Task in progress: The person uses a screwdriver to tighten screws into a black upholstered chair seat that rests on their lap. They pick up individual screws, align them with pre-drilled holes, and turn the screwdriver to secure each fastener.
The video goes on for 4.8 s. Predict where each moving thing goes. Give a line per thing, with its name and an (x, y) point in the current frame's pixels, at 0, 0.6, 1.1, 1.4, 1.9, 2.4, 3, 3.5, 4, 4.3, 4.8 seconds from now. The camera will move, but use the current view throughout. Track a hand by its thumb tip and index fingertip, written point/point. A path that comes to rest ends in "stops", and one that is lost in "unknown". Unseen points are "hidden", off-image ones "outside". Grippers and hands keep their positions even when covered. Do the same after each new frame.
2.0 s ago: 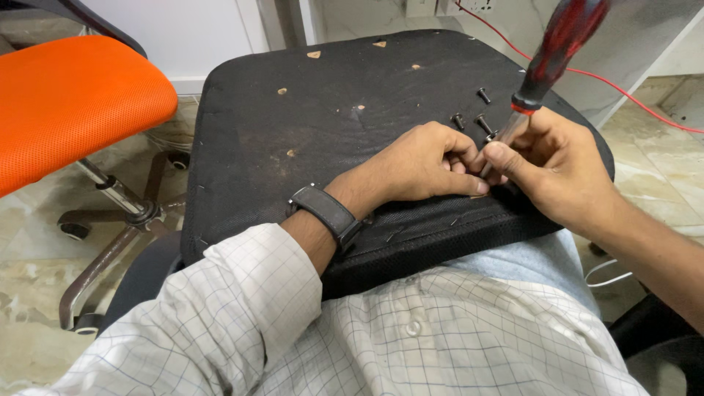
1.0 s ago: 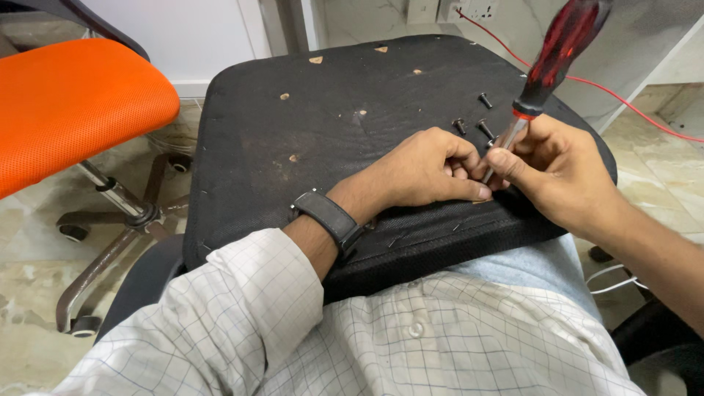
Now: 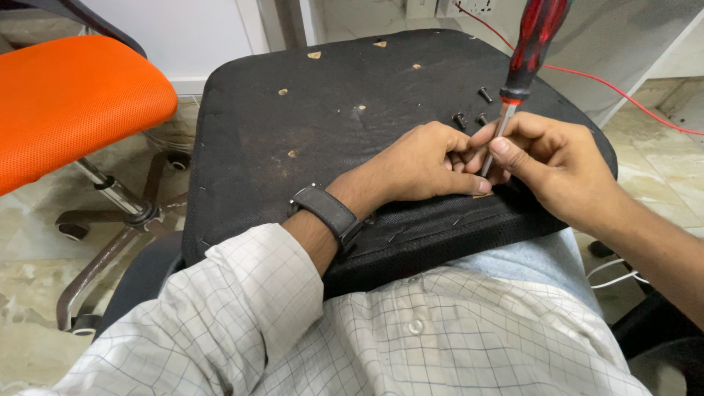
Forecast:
red and black screwdriver: (514, 95) (520, 96) (507, 104) (527, 114) (509, 109) (508, 107) (522, 103) (518, 105) (517, 100) stops
left hand: (488, 194)/(470, 180) (489, 191)/(463, 182) (484, 193)/(466, 180) (486, 201)/(471, 190) (486, 205)/(472, 189) (483, 200)/(471, 185) (485, 197)/(466, 189) (482, 198)/(464, 190) (488, 198)/(464, 189) (485, 195)/(469, 187) (486, 202)/(464, 195)
right hand: (496, 143)/(474, 144) (495, 146)/(485, 148) (487, 155)/(478, 152) (486, 166)/(493, 158) (482, 163)/(479, 158) (493, 147)/(490, 150) (514, 133)/(484, 141) (498, 143)/(488, 151) (511, 127)/(485, 147) (508, 140)/(487, 148) (502, 143)/(485, 151)

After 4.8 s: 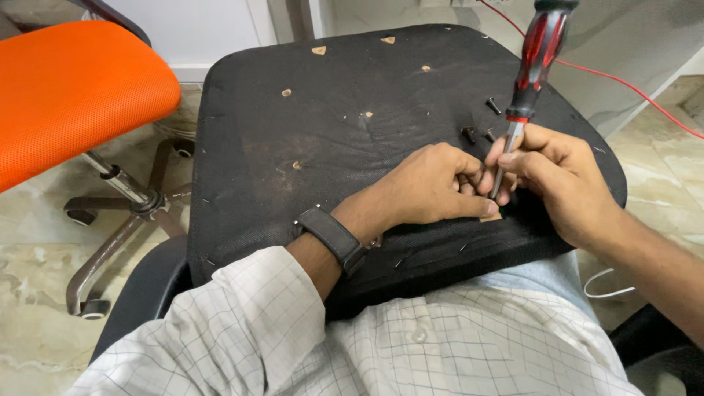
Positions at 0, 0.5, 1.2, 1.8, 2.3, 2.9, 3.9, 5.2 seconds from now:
red and black screwdriver: (520, 112) (520, 110) (520, 111) (522, 113) (523, 113) (540, 115) (524, 113) (520, 111)
right hand: (509, 156)/(491, 163) (510, 154)/(491, 159) (510, 155)/(490, 157) (511, 155)/(492, 157) (510, 154)/(492, 157) (502, 165)/(508, 166) (497, 172)/(487, 172) (499, 168)/(486, 176)

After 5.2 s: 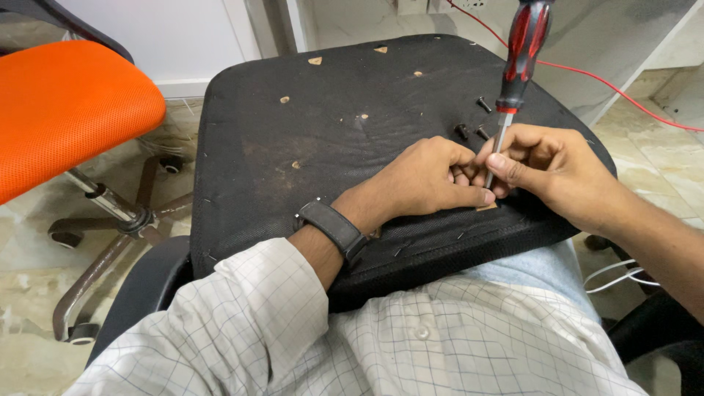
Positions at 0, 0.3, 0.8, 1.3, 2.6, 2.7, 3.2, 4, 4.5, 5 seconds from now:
red and black screwdriver: (508, 105) (509, 103) (528, 112) (528, 109) (648, 66) (646, 69) (663, 47) (640, 59) (612, 73) (561, 54)
dark metal screw: (462, 131) (462, 131) hidden hidden hidden hidden (478, 132) (425, 73) (453, 106) (460, 104)
left hand: (490, 202)/(470, 196) (488, 203)/(472, 197) (489, 203)/(472, 195) (490, 203)/(472, 195) (483, 140)/(475, 129) (480, 121)/(478, 102) (471, 132)/(468, 130) (437, 76)/(442, 58) (456, 109)/(465, 96) (459, 109)/(462, 100)
right hand: (490, 160)/(478, 169) (490, 158)/(476, 167) (494, 167)/(491, 168) (494, 161)/(489, 166) (579, 86)/(565, 101) (578, 88)/(561, 103) (613, 68)/(591, 94) (603, 77)/(580, 107) (574, 102)/(554, 127) (522, 63)/(502, 85)

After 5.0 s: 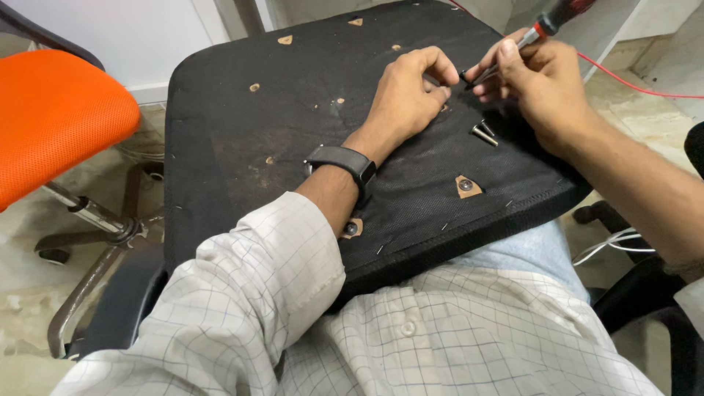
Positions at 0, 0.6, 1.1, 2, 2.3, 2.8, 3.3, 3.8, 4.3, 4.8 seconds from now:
red and black screwdriver: (544, 26) (534, 8) (508, 2) outside (499, 7) outside (481, 0) outside outside (494, 2)
left hand: (445, 93)/(447, 82) (452, 99)/(446, 57) (454, 102)/(449, 73) (451, 101)/(445, 98) (451, 101)/(440, 98) stops
right hand: (505, 39)/(486, 64) (494, 28)/(474, 57) (471, 37)/(464, 60) (457, 49)/(455, 61) (460, 53)/(453, 64) (468, 44)/(455, 43) (459, 41)/(454, 49) (456, 48)/(460, 52) (460, 40)/(460, 50) (467, 44)/(456, 45)

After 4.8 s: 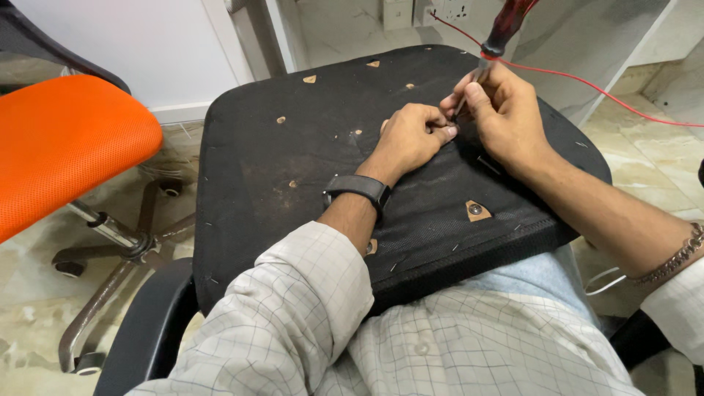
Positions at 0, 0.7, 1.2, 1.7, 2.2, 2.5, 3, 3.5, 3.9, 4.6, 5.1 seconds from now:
red and black screwdriver: (493, 49) (495, 59) (496, 60) (494, 58) (499, 51) (496, 50) (484, 58) (485, 69) (485, 58) (473, 56) (479, 63)
left hand: (454, 134)/(445, 127) (453, 134)/(442, 134) (451, 134)/(440, 136) (447, 133)/(437, 134) (448, 133)/(442, 132) (450, 131)/(439, 134) (447, 135)/(440, 136) (447, 137)/(438, 135) (447, 140)/(438, 140) (447, 140)/(441, 138) (449, 140)/(444, 136)
right hand: (469, 85)/(459, 86) (472, 86)/(455, 83) (464, 89)/(457, 94) (463, 90)/(452, 93) (472, 81)/(452, 83) (466, 88)/(452, 90) (455, 94)/(455, 105) (456, 100)/(446, 105) (456, 95)/(449, 105) (458, 95)/(451, 102) (460, 97)/(460, 100)

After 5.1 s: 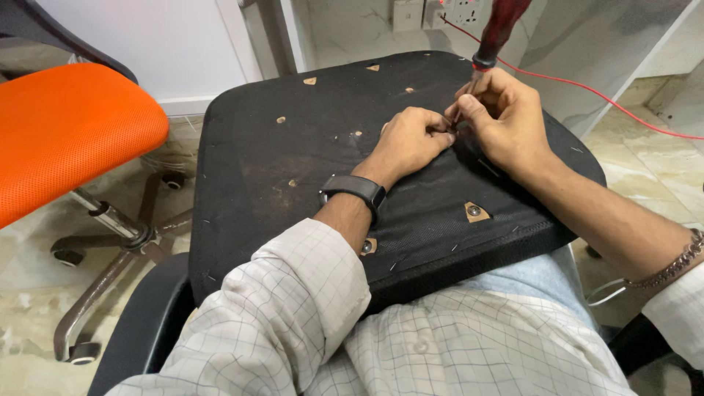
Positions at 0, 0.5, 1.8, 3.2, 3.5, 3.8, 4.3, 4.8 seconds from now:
red and black screwdriver: (484, 62) (493, 58) (487, 53) (498, 73) (489, 77) (510, 61) (510, 61) (493, 68)
right hand: (464, 96)/(464, 99) (473, 87)/(456, 86) (464, 98)/(459, 98) (459, 99)/(449, 100) (454, 103)/(451, 107) (468, 87)/(461, 110) (473, 83)/(463, 113) (456, 98)/(454, 123)

